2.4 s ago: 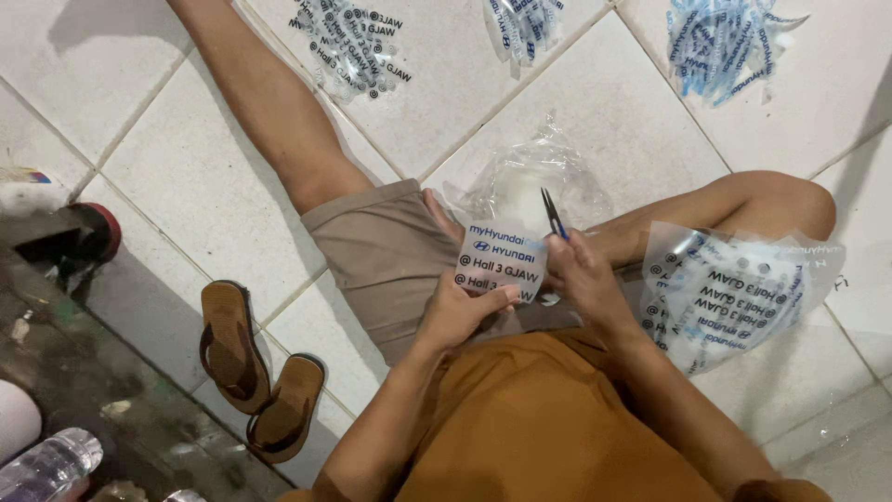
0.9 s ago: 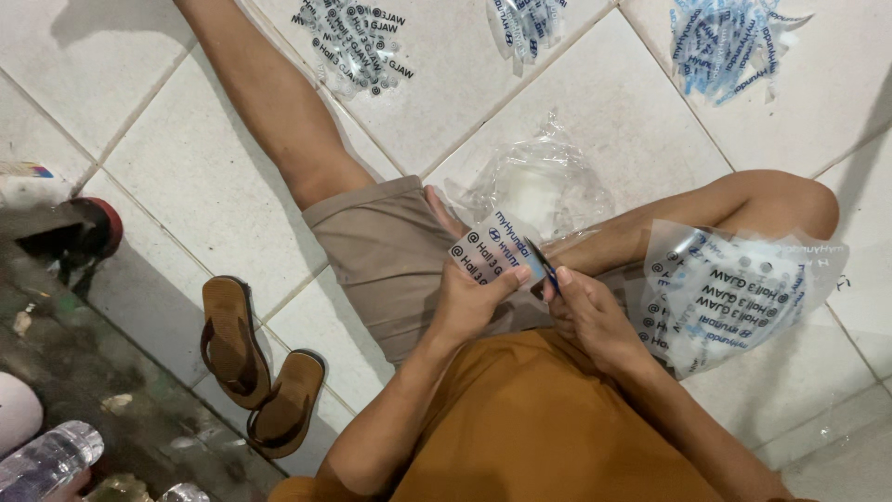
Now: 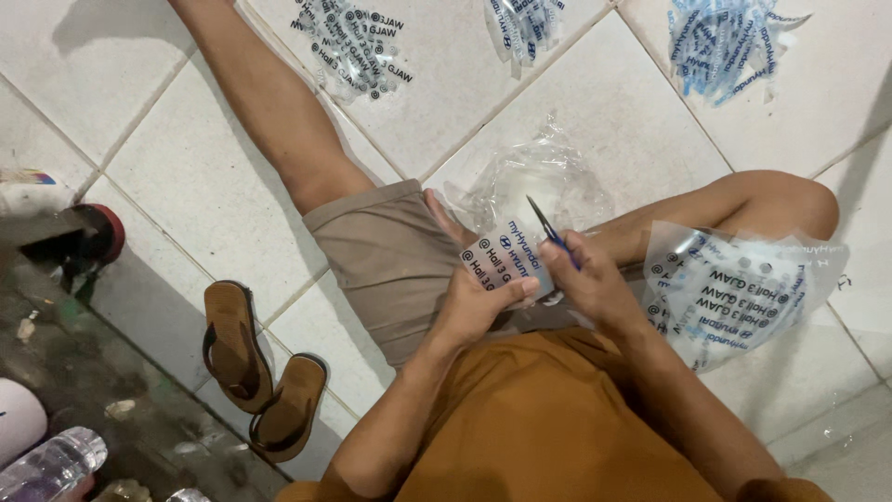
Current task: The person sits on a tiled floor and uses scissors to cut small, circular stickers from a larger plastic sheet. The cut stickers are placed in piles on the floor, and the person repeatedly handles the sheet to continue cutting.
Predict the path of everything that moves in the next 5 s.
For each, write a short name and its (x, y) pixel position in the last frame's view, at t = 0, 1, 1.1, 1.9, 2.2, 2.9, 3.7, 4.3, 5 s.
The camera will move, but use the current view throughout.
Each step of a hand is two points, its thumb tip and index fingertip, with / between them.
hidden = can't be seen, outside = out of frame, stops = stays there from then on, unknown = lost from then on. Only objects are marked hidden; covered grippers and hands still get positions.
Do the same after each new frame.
blue-handled thread snips: (552, 233) (561, 268) (560, 268) (557, 260) (562, 255) (624, 184) (773, 64) (680, 125) (649, 133)
clear sticker sheet with four text lines: (507, 261) (517, 220) (515, 223) (524, 238) (526, 243) (588, 190) (718, 24) (644, 45) (625, 74)
left hand: (545, 278)/(534, 276) (535, 253)/(447, 189) (535, 256)/(451, 190) (550, 274)/(545, 270) (552, 284)/(549, 279) (609, 238)/(599, 239) (731, 63)/(720, 63) (668, 93)/(658, 85) (653, 128)/(643, 120)
right hand: (535, 239)/(533, 260) (585, 269)/(560, 303) (584, 268)/(558, 301) (579, 265)/(554, 297) (580, 256)/(561, 296) (639, 175)/(597, 219) (791, 70)/(747, 99) (708, 133)/(666, 166) (671, 139)/(635, 172)

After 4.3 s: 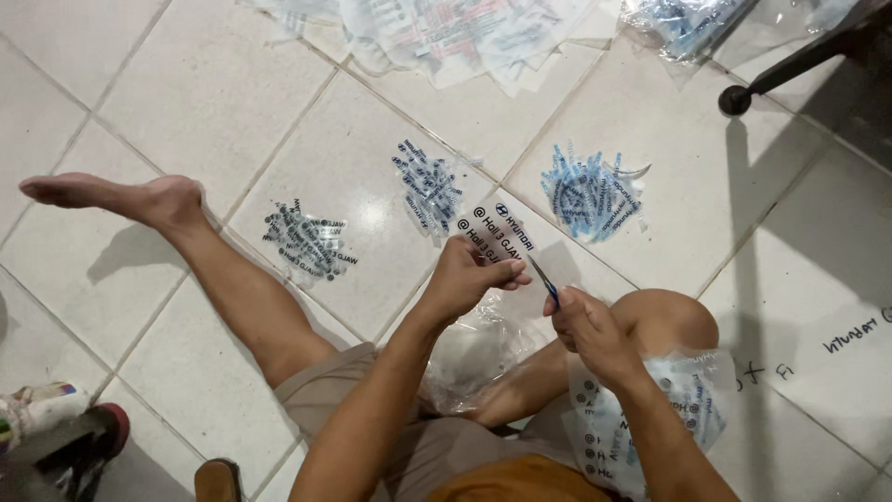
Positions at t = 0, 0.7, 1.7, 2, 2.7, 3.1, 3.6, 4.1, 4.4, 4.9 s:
blue-handled thread snips: (546, 283) (520, 296) (436, 221) (422, 192) (454, 270) (451, 317) (435, 322) (387, 314) (368, 303) (330, 284)
clear sticker sheet with four text lines: (498, 236) (479, 265) (423, 227) (415, 213) (400, 261) (398, 277) (397, 286) (375, 290) (361, 292) (339, 276)
left hand: (522, 266)/(520, 257) (507, 302)/(505, 292) (444, 252)/(443, 240) (436, 232)/(436, 218) (416, 289)/(411, 278) (412, 308)/(407, 286) (414, 320)/(409, 293) (392, 318)/(387, 292) (381, 321)/(376, 293) (355, 301)/(355, 275)
right hand: (567, 287)/(547, 314) (536, 299)/(519, 326) (443, 221)/(440, 247) (421, 188)/(423, 215) (464, 263)/(450, 288) (465, 318)/(456, 345) (448, 323)/(445, 353) (395, 309)/(395, 343) (380, 303)/(385, 338) (339, 279)/(351, 309)

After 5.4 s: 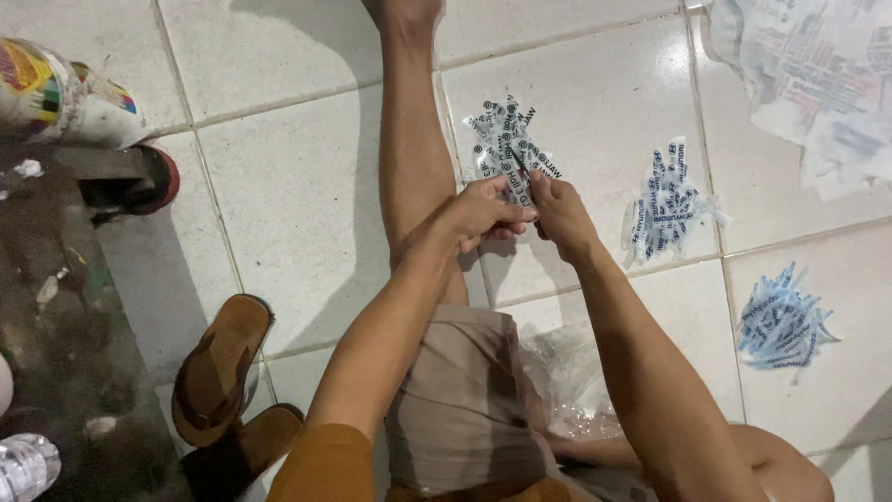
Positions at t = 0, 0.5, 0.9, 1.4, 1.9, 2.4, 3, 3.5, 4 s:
blue-handled thread snips: (524, 170) (815, 328) outside outside outside outside outside (670, 479) (670, 458)
clear sticker sheet with five text lines: outside outside outside outside outside outside outside (660, 389) (664, 402)
left hand: (535, 213)/(519, 185) (517, 198)/(512, 211) (645, 335)/(641, 323) outside outside outside/(762, 496) outside (696, 445)/(682, 427) (702, 456)/(664, 408)
right hand: (533, 169)/(527, 202) (827, 338)/(779, 347) outside outside outside outside outside (688, 494)/(639, 481) (684, 473)/(638, 471)

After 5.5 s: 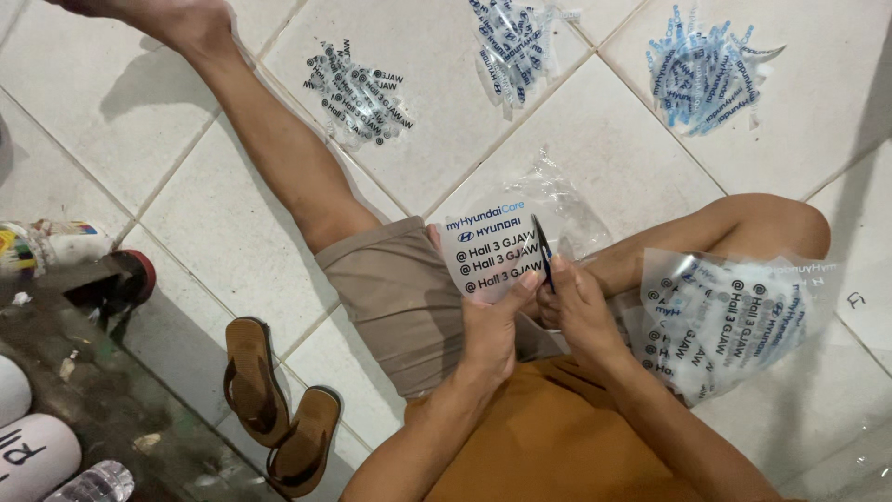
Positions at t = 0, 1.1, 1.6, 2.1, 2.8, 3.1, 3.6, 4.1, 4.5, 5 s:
blue-handled thread snips: (545, 251) (564, 227) (551, 280) (551, 276) (545, 271) (542, 268) (555, 233) (554, 277) (543, 281) (541, 274)
clear sticker sheet with five text lines: (495, 251) (484, 251) (469, 237) (484, 241) (493, 257) (494, 269) (491, 266) (470, 247) (481, 246) (487, 257)
left hand: (539, 261)/(517, 246) (517, 329)/(496, 303) (515, 255)/(502, 254) (525, 259)/(513, 258) (537, 270)/(523, 263) (526, 291)/(513, 288) (500, 289)/(492, 303) (510, 262)/(496, 259) (520, 260)/(508, 253) (535, 267)/(522, 258)
right hand: (555, 253)/(539, 288) (532, 243)/(541, 252) (567, 281)/(535, 301) (569, 275)/(535, 301) (562, 269)/(535, 297) (552, 261)/(538, 300) (533, 251)/(536, 258) (572, 270)/(532, 290) (560, 285)/(530, 307) (557, 277)/(530, 304)

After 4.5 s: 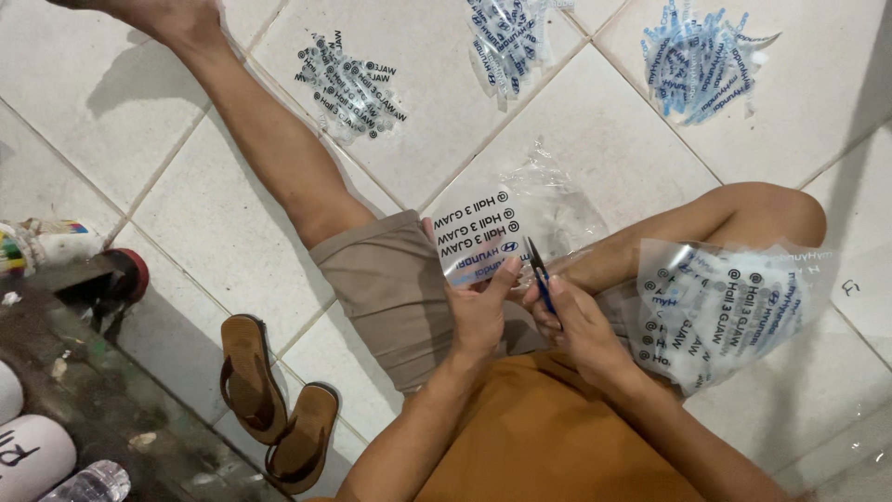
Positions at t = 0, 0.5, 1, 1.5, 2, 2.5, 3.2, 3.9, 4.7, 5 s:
blue-handled thread snips: (539, 273) (537, 265) (531, 252) (534, 255) (545, 238) (536, 282) (532, 289) (524, 271) (524, 268) (508, 253)
clear sticker sheet with five text lines: (477, 238) (483, 249) (483, 253) (474, 276) (468, 263) (453, 251) (463, 254) (478, 265) (479, 279) (458, 268)
left hand: (517, 252)/(504, 244) (532, 259)/(519, 249) (521, 258)/(510, 253) (508, 301)/(496, 301) (490, 309)/(489, 281) (494, 263)/(475, 255) (508, 258)/(487, 250) (523, 284)/(508, 288) (510, 303)/(497, 302) (472, 287)/(476, 292)
right hand: (557, 276)/(527, 299) (553, 268)/(527, 296) (545, 253)/(528, 287) (542, 252)/(524, 279) (514, 256)/(518, 262) (554, 280)/(527, 307) (547, 284)/(523, 312) (540, 272)/(518, 304) (501, 280)/(509, 285) (523, 262)/(496, 264)

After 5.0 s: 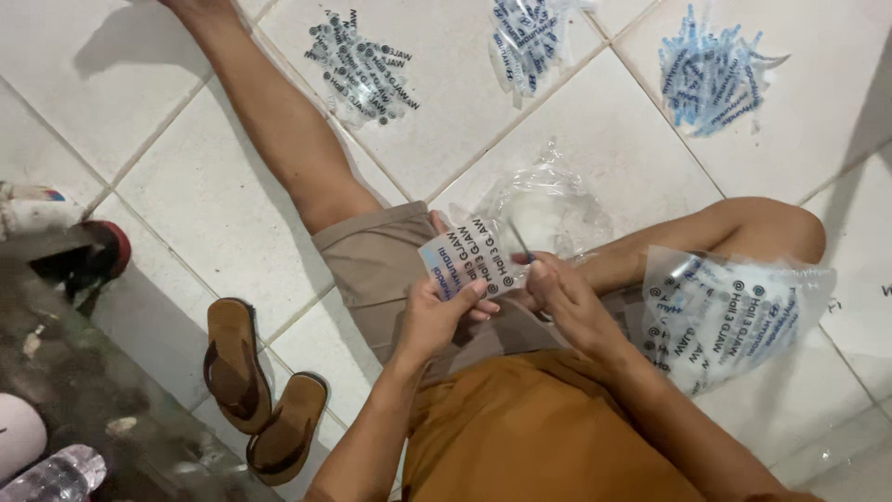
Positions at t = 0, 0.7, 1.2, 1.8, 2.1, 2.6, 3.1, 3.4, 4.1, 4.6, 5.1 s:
blue-handled thread snips: (524, 248) (516, 285) (518, 281) (463, 216) (415, 150) (338, 50) (392, 98) (407, 127) (400, 127) stops
clear sticker sheet with five text lines: (470, 261) (454, 240) (457, 239) (414, 203) (376, 155) (327, 88) (340, 90) (340, 91) stops
left hand: (484, 281)/(486, 286) (483, 262)/(479, 265) (489, 261)/(487, 265) (445, 223)/(443, 225) (411, 172)/(408, 175) (368, 108)/(367, 108) (369, 112)/(366, 113) (365, 110)/(363, 111) (363, 106)/(358, 112) (365, 107)/(363, 111) (371, 112)/(369, 115)
right hand: (540, 258)/(510, 259) (529, 284)/(512, 310) (534, 281)/(515, 303) (478, 215)/(463, 245) (430, 150)/(427, 186) (341, 56)/(355, 98) (395, 77)/(393, 119) (420, 117)/(415, 156) (409, 115)/(406, 153) stops

